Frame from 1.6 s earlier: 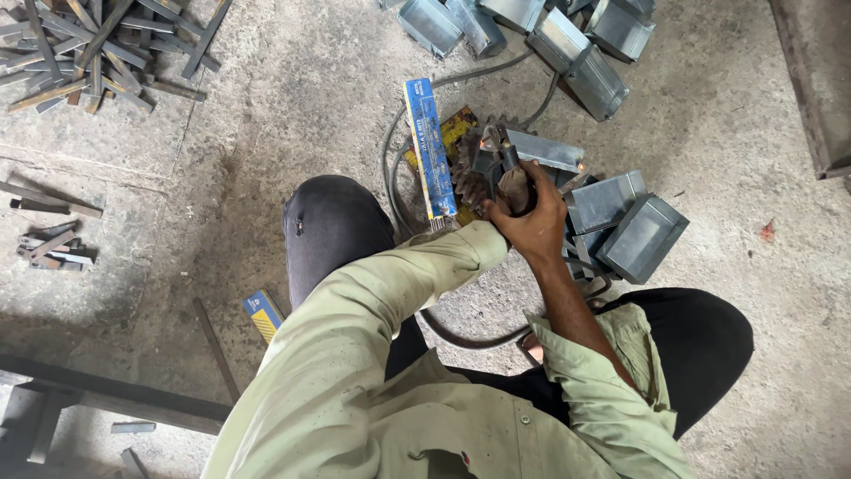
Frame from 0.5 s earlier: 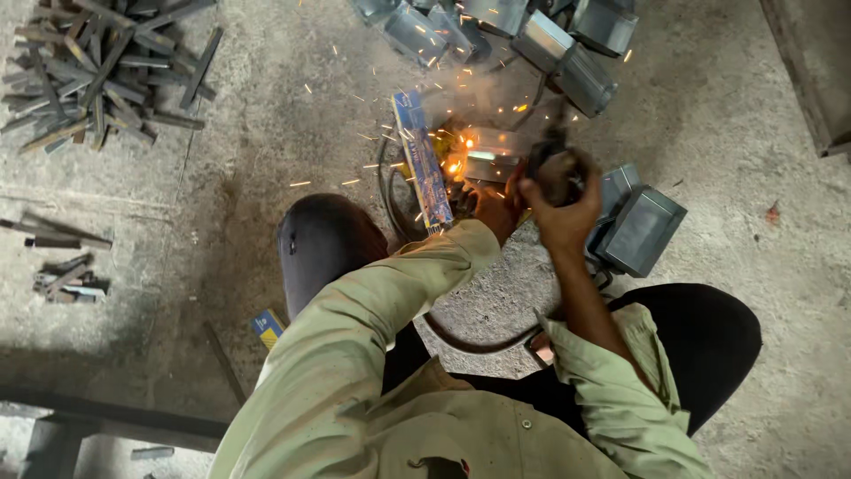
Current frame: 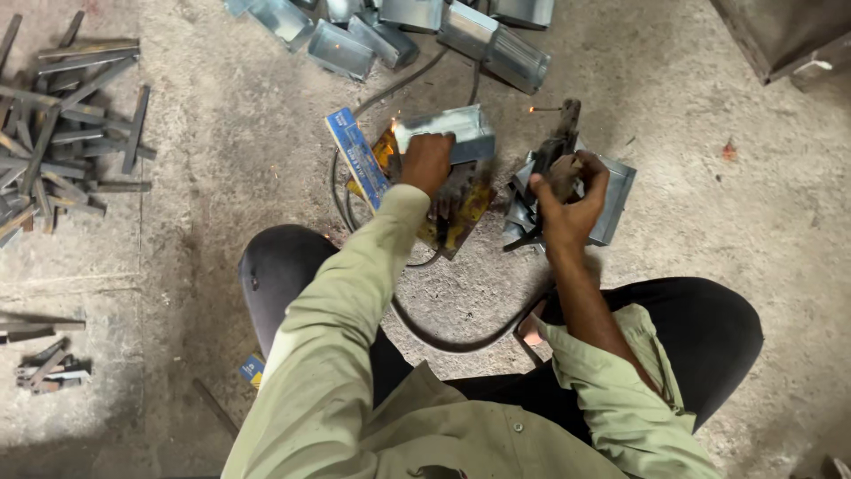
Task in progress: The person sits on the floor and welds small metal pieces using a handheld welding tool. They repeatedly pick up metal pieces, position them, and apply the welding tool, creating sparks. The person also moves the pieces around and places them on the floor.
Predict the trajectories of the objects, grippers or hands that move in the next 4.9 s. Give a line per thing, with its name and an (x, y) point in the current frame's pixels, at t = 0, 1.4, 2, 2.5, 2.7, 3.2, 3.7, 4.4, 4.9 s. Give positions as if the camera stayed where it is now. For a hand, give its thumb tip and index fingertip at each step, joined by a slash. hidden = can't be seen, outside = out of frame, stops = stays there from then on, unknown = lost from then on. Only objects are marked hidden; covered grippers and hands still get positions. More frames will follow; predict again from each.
welding electrode holder with cable: (558, 157) (520, 169) (517, 165) (527, 166) (542, 166) (441, 173) (443, 176) (435, 172) (516, 137)
left hand: (444, 155)/(452, 144) (379, 83)/(391, 69) (376, 87)/(389, 72) (378, 89)/(382, 59) (371, 83)/(381, 65) (343, 85)/(355, 66) (335, 79)/(336, 62) (335, 97)/(340, 68) (407, 119)/(395, 76)
right hand: (533, 180)/(578, 155) (494, 186)/(531, 161) (491, 186)/(532, 157) (500, 183)/(536, 156) (541, 167)/(544, 159) (426, 210)/(450, 152) (430, 209)/(437, 162) (426, 208)/(443, 155) (487, 169)/(534, 130)

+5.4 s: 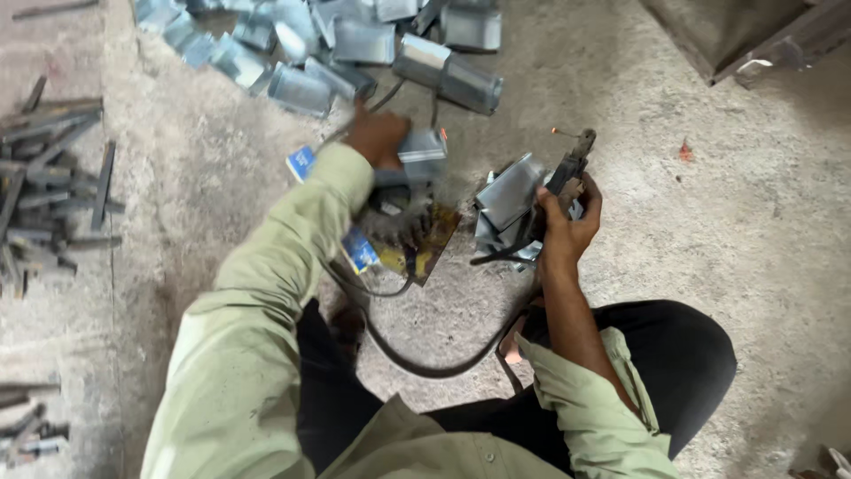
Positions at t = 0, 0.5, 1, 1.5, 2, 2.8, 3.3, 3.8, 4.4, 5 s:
welding electrode holder with cable: (565, 180) (677, 172) (639, 212) (523, 217) (471, 198) (475, 198) (475, 199) (450, 197) (417, 194) (378, 204)
folded galvanized metal piece: (558, 213) (558, 213) (553, 206) (424, 186) (401, 178) (407, 175) (405, 174) (407, 176) (409, 179) (424, 167)
left hand: (393, 145)/(398, 123) (516, 156)/(509, 132) (530, 205)/(526, 189) (405, 198)/(413, 165) (415, 215)/(409, 187) (431, 230)/(412, 221) (424, 225)/(420, 220) (439, 216)/(422, 217) (448, 224)/(446, 198) (446, 225)/(444, 200)
right hand: (543, 191)/(581, 173) (678, 178)/(693, 158) (670, 198)/(632, 201) (526, 203)/(521, 197) (444, 224)/(486, 180) (446, 223)/(487, 179) (448, 223)/(461, 195) (467, 212)/(485, 189) (401, 236)/(431, 178) (382, 247)/(382, 185)

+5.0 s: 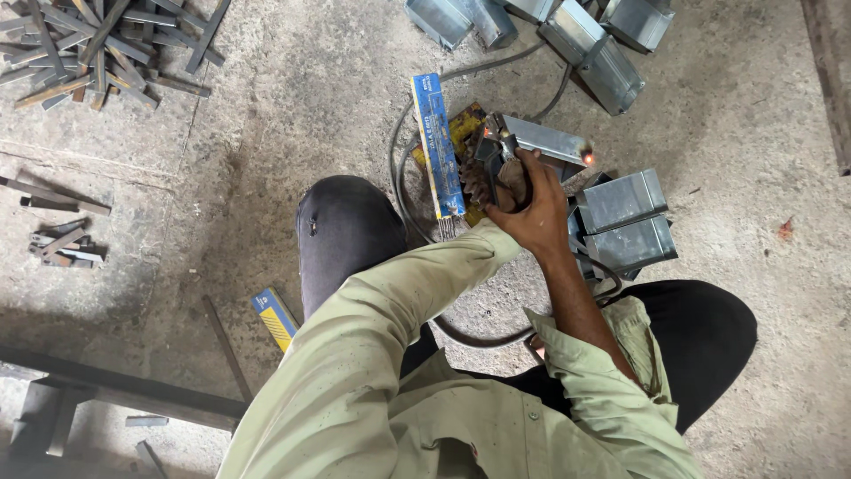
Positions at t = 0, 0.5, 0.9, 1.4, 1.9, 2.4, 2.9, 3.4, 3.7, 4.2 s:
welding electrode holder with cable: (507, 166) (507, 162) (522, 154) (639, 151) (588, 178) (580, 165) (573, 163) (575, 161) (573, 157) (593, 145)
folded galvanized metal piece: (539, 146) (540, 142) (542, 143) (521, 123) (540, 140) (553, 137) stops
left hand: (530, 212)/(538, 187) (529, 212)/(535, 187) (527, 212)/(532, 187) (509, 155)/(514, 144) (501, 128)/(515, 115) (510, 96)/(536, 64) (456, 31)/(478, 10) (453, 35)/(479, 14) (453, 32)/(477, 11) (446, 22)/outside
right hand: (489, 209)/(520, 150) (489, 203)/(517, 145) (499, 194)/(541, 142) (606, 178)/(660, 155) (549, 196)/(607, 177) (539, 190)/(597, 159) (534, 187)/(589, 155) (535, 188)/(585, 153) (533, 183)/(584, 149) (547, 169)/(612, 145)

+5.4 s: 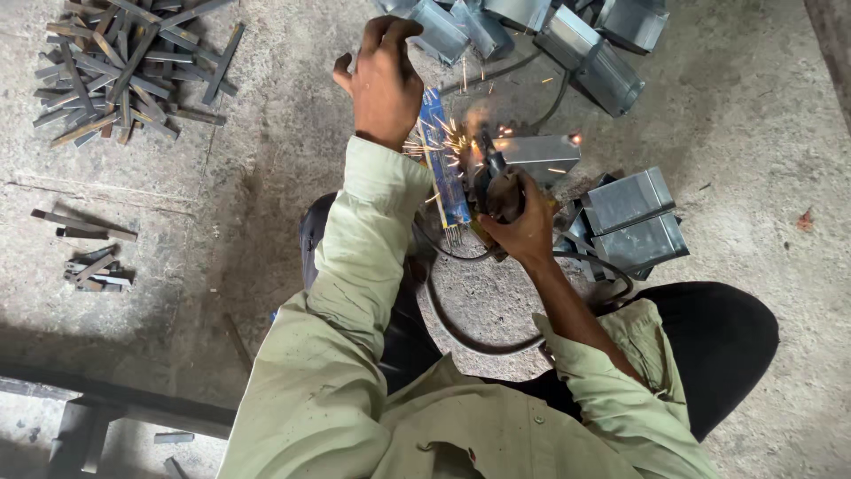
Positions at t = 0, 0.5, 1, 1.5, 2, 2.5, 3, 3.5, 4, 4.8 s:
welding electrode holder with cable: (496, 180) (495, 183) (562, 163) (736, 201) (774, 239) (822, 242) (827, 211) (808, 213) (737, 212) (577, 159)
folded galvanized metal piece: (532, 158) (532, 158) (532, 158) (528, 164) (555, 181) hidden hidden hidden hidden hidden
folded galvanized metal piece: (641, 243) (641, 243) (641, 243) (641, 243) (641, 243) (641, 243) (641, 243) (587, 240) (576, 224) (521, 131)
left hand: (397, 57)/(416, 28) (399, 56)/(417, 28) (442, 78)/(445, 43) (509, 171)/(517, 144) (512, 198)/(527, 180) unknown
right hand: (482, 217)/(516, 168) (482, 215)/(513, 171) (536, 190)/(587, 157) (727, 209)/(760, 208) (776, 244)/(799, 246) (829, 254)/(818, 238) outside/(826, 198) (834, 223)/(823, 204) (742, 211)/(738, 203) (545, 173)/(591, 152)

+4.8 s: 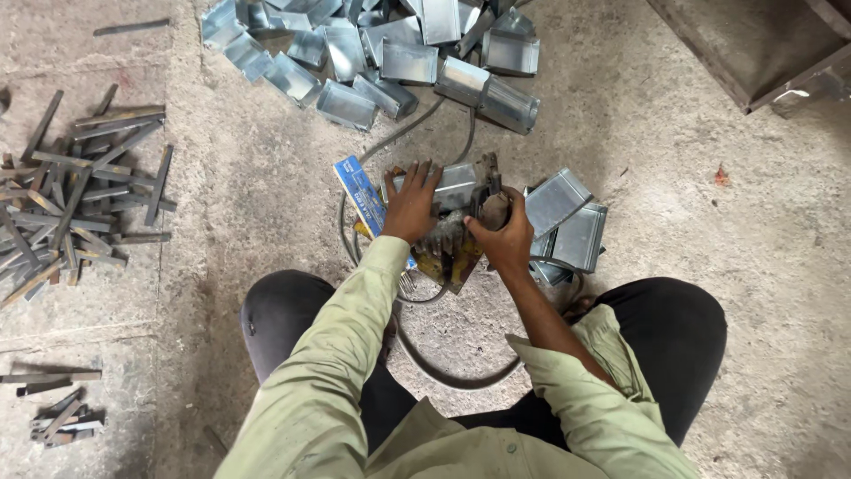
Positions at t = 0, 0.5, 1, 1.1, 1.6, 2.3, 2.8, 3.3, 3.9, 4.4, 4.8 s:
welding electrode holder with cable: (492, 197) (492, 191) (490, 193) (490, 192) (490, 192) (435, 209) (423, 209) (429, 204) (505, 166) (528, 197) (537, 208)
left hand: (435, 209)/(438, 166) (387, 145)/(380, 119) (380, 145)/(375, 122) (380, 144)/(375, 122) (380, 140)/(375, 120) (337, 130)/(331, 111) (324, 135)/(315, 118) (323, 135)/(309, 116) (416, 165)/(399, 137) (449, 201)/(453, 193) (438, 195)/(433, 164)
right hand: (468, 217)/(502, 188) (470, 214)/(497, 184) (471, 216)/(500, 184) (471, 215)/(499, 183) (474, 212)/(500, 185) (430, 250)/(449, 192) (419, 250)/(437, 192) (422, 247)/(439, 190) (487, 198)/(519, 164) (527, 229)/(543, 194) (536, 230)/(552, 205)

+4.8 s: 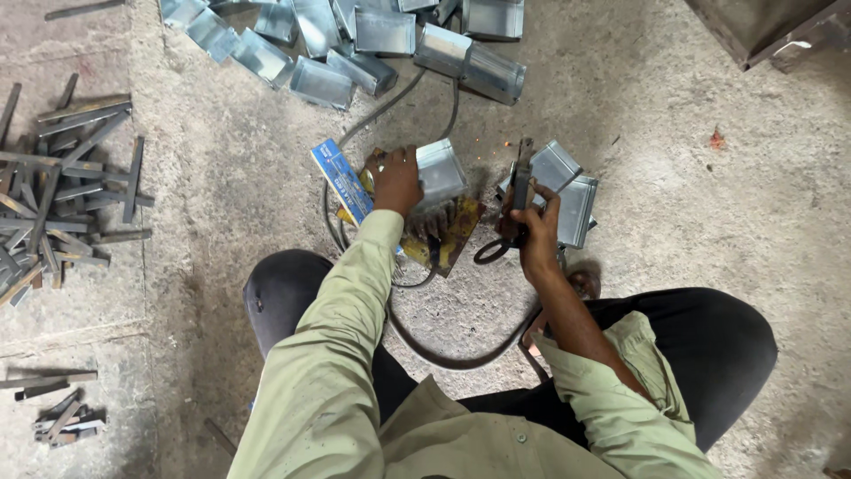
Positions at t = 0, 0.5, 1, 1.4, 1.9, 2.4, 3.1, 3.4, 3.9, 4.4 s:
welding electrode holder with cable: (519, 190) (496, 185) (493, 188) (490, 186) (490, 183) (508, 169) (408, 200) (406, 200) (407, 205) (425, 189)
folded galvanized metal piece: (423, 174) (420, 164) (428, 166) (426, 163) (424, 167) (426, 167) (443, 166) stops
left hand: (419, 177)/(412, 146) (418, 173)/(421, 159) (440, 199)/(436, 197) (442, 206)/(438, 200) (442, 210)/(433, 195) (445, 206)/(445, 182) (464, 222)/(461, 206) (464, 220)/(466, 204) (469, 224)/(469, 208) (463, 230)/(459, 217)
right hand: (517, 213)/(534, 186) (475, 219)/(515, 179) (473, 222)/(507, 179) (473, 219)/(506, 177) (473, 219)/(505, 178) (495, 189)/(525, 167) (411, 238)/(426, 186) (409, 239)/(422, 187) (407, 241)/(419, 190) (426, 220)/(452, 177)

